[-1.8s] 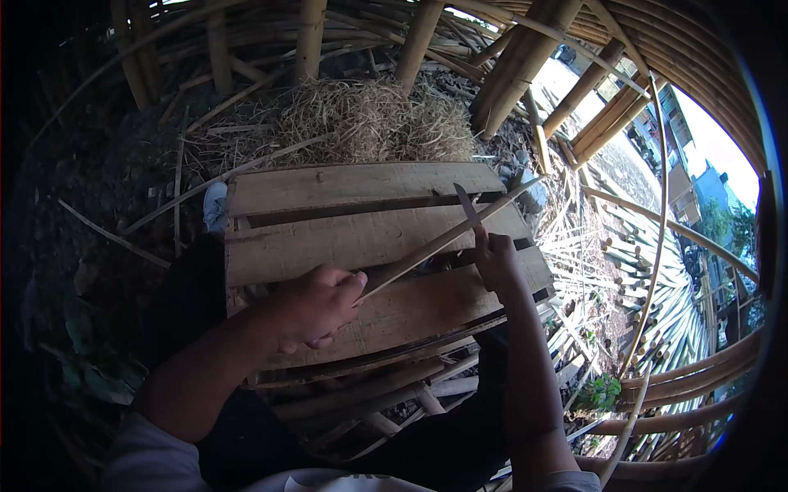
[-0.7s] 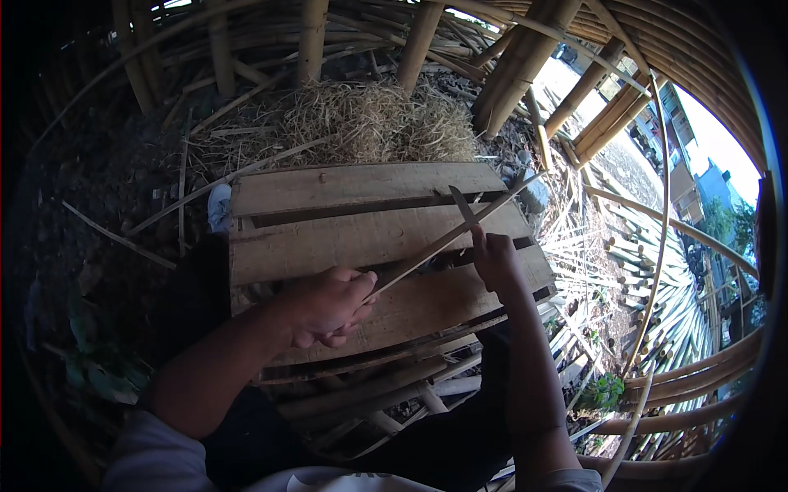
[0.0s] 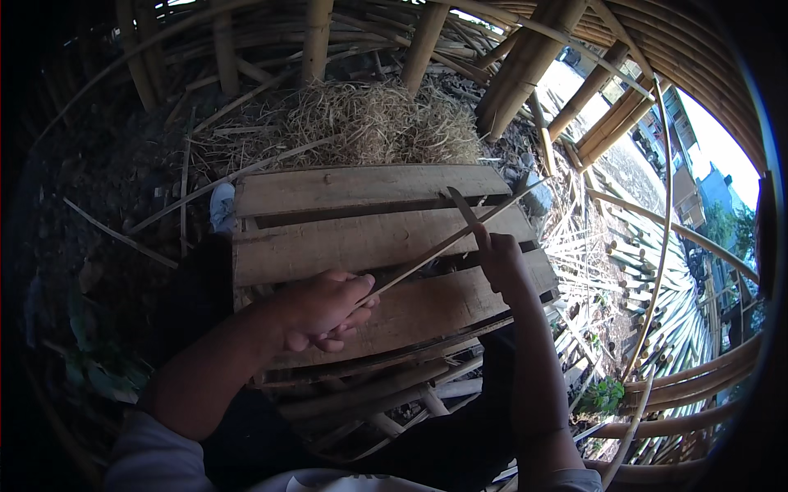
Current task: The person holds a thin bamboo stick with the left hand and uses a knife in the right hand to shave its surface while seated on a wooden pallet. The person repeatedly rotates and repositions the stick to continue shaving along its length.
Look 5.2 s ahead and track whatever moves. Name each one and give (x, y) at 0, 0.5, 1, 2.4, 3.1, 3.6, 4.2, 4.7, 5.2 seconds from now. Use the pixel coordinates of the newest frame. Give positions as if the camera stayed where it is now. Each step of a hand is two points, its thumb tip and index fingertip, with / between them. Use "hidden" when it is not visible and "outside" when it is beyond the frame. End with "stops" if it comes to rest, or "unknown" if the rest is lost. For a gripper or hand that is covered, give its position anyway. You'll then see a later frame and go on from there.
knife with pink handle: (472, 219) (468, 220) (464, 223) (470, 217) (467, 219) (446, 227) (456, 226) (461, 220) (461, 220)
right hand: (481, 222)/(485, 260) (483, 220)/(484, 259) (474, 225)/(475, 264) (479, 223)/(482, 254) (478, 227)/(481, 257) (461, 231)/(466, 262) (461, 229)/(465, 262) (461, 227)/(470, 255) (470, 226)/(471, 259)

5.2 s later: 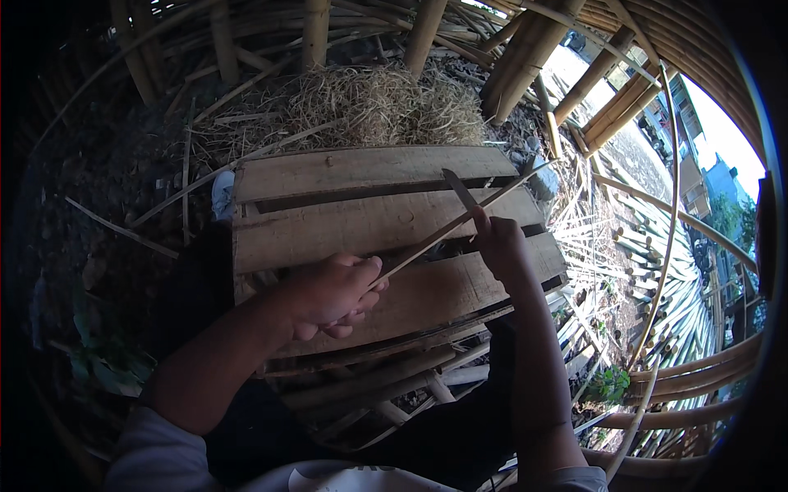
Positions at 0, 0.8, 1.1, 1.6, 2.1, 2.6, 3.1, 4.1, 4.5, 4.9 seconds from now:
thin bamboo stick: (441, 234) (443, 232) (441, 232) (441, 235) (434, 237) (438, 239) (442, 238) (435, 241) (455, 226) (455, 220)
knife with pink handle: (469, 203) (461, 210) (441, 220) (484, 200) (474, 199) (454, 209) (478, 199) (457, 209) (440, 205) (428, 205)
left hand: (380, 259)/(380, 291) (378, 259)/(379, 291) (378, 259)/(379, 289) (379, 262)/(382, 292) (374, 270)/(375, 292) (381, 276)/(377, 293) (382, 275)/(377, 290) (373, 276)/(369, 296) (385, 250)/(378, 284) (258, 179)/(240, 201)
right hand: (478, 209)/(480, 243) (468, 218)/(473, 248) (454, 224)/(460, 254) (481, 208)/(483, 245) (482, 202)/(486, 241) (468, 212)/(473, 246) (475, 206)/(477, 239) (462, 217)/(467, 244) (430, 217)/(438, 256) (415, 220)/(422, 255)

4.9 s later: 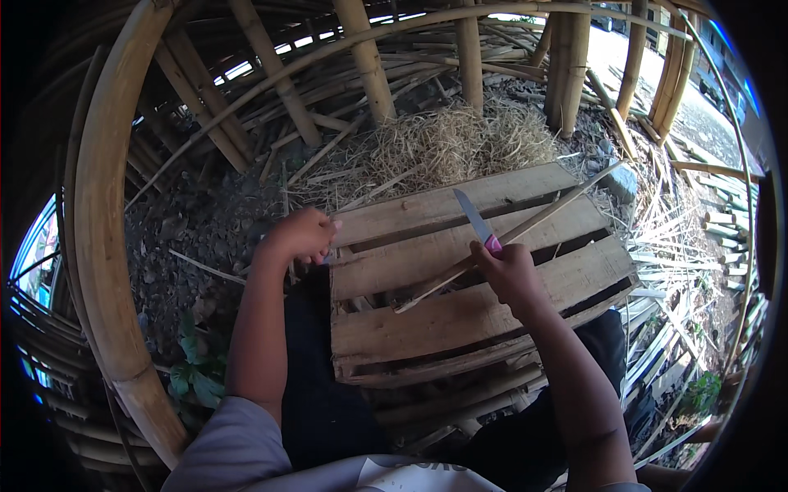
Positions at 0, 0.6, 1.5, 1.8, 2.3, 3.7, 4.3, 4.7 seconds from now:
thin bamboo stick: (507, 239) (514, 233) (508, 232) (465, 222) (452, 246) (457, 261) stops
knife with pink handle: (481, 230) (479, 228) (453, 271) (427, 269) (488, 222) (500, 217) (479, 241) (476, 243)
left hand: (340, 229)/(327, 248) (299, 261)/(298, 257) (406, 343)/(415, 353) (406, 329)/(408, 350) (402, 324)/(405, 358) (402, 329)/(405, 361) (399, 326)/(398, 357) (400, 327)/(405, 360)
right hand: (471, 245)/(485, 275) (465, 244)/(483, 277) (442, 284)/(457, 290) (424, 287)/(443, 289) (500, 230)/(511, 243) (502, 226)/(518, 257) (490, 243)/(507, 264) (487, 243)/(506, 270)

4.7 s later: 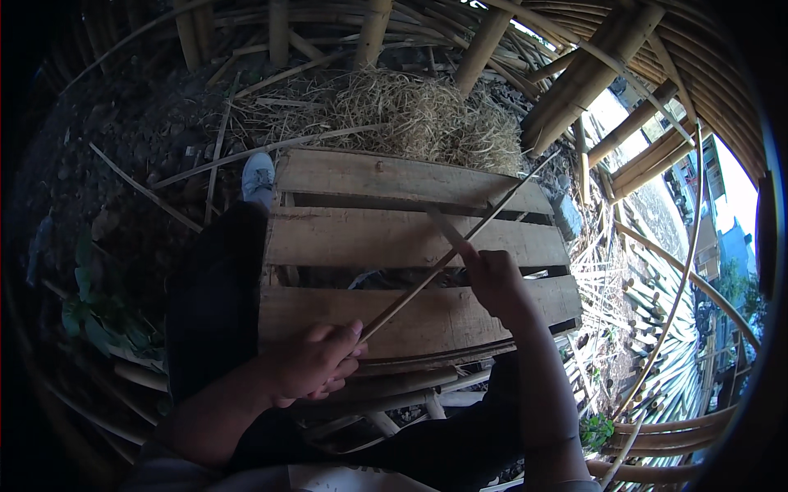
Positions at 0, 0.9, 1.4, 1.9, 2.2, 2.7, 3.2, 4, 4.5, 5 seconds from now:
thin bamboo stick: (443, 262) (438, 262) (441, 260) (440, 258) (436, 255) (439, 252) (435, 249) (444, 243) (449, 241) (442, 235)
knife with pink handle: (454, 239) (458, 234) (455, 236) (454, 235) (451, 232) (453, 231) (438, 241) (416, 243) (440, 234) (433, 229)
left hand: (360, 320)/(358, 361) (360, 326)/(353, 366) (360, 321)/(353, 363) (362, 322)/(355, 363) (362, 315)/(356, 359) (363, 309)/(356, 351) (353, 309)/(345, 345) (381, 315)/(367, 329) (239, 219)/(238, 214) (220, 199)/(217, 193)
right hand: (469, 245)/(474, 278) (467, 238)/(476, 280) (466, 244)/(474, 278) (464, 239)/(473, 281) (466, 236)/(477, 282) (466, 236)/(473, 276) (450, 249)/(456, 288) (408, 266)/(414, 287) (433, 257)/(428, 269) (422, 251)/(418, 265)

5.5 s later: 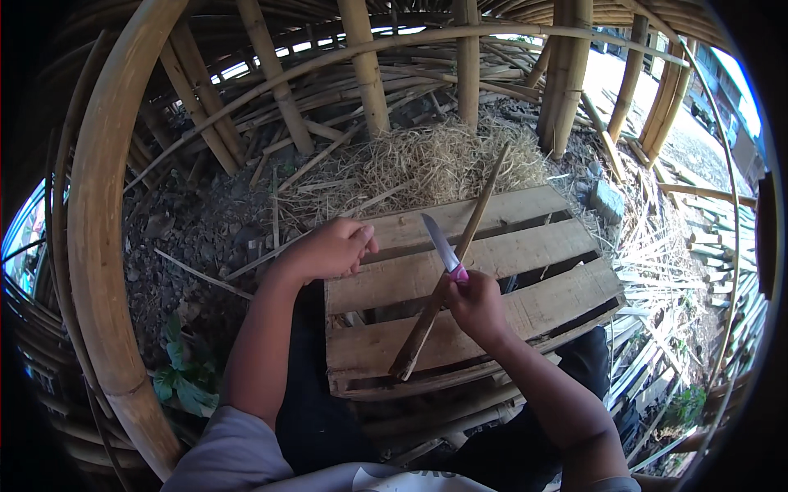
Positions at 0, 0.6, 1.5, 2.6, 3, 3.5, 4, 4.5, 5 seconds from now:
thin bamboo stick: (456, 261) (414, 278) (367, 300) (357, 326) (359, 329) (361, 338) (356, 337) stops
knife with pink handle: (448, 257) (462, 287) (503, 225) (452, 289) (428, 279) (425, 294) (450, 270) (478, 250) (476, 252)
left hand: (371, 227)/(368, 249) (398, 277)/(409, 275) (441, 287)/(428, 284) (413, 295)/(404, 304) (406, 306)/(403, 308) (403, 318)/(400, 321) (414, 310)/(402, 319) stops
right hand: (448, 281)/(452, 290) (472, 306)/(471, 305) (492, 256)/(510, 241) (451, 292)/(462, 298) (443, 281)/(456, 296) (433, 303)/(449, 310) (460, 282)/(479, 292) (481, 259)/(498, 266) (488, 264)/(504, 266)

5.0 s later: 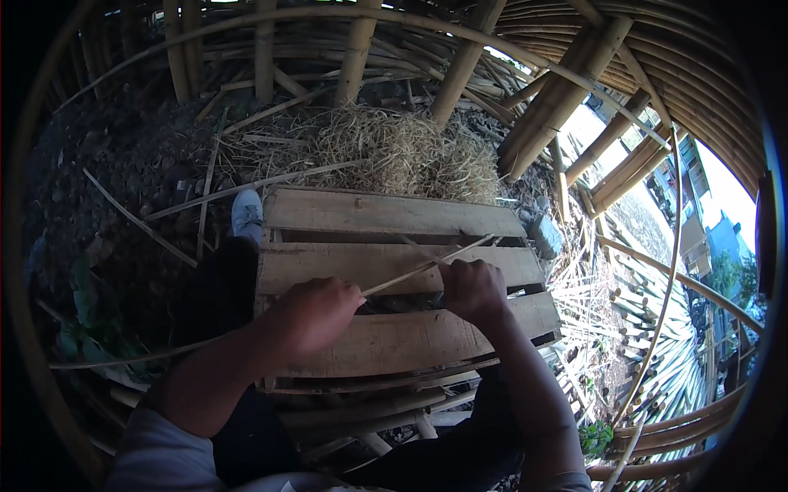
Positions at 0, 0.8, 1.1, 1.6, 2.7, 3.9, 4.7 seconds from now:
thin bamboo stick: (291, 320) (290, 321) (292, 321) (286, 321) (290, 278) (288, 287) (328, 324)
knife with pink handle: (432, 256) (476, 245) (474, 249) (435, 260) (505, 260) (501, 220) (494, 246)
left hand: (359, 306)/(341, 313) (360, 305)/(342, 313) (360, 305)/(342, 312) (358, 302)/(337, 310) (334, 262)/(315, 272) (334, 269)/(317, 277) (367, 315)/(343, 318)
right hand: (443, 272)/(459, 278) (480, 266)/(486, 270) (481, 265)/(486, 269) (461, 274)/(463, 275) (517, 281)/(515, 280) (504, 238)/(505, 244) (488, 255)/(498, 253)

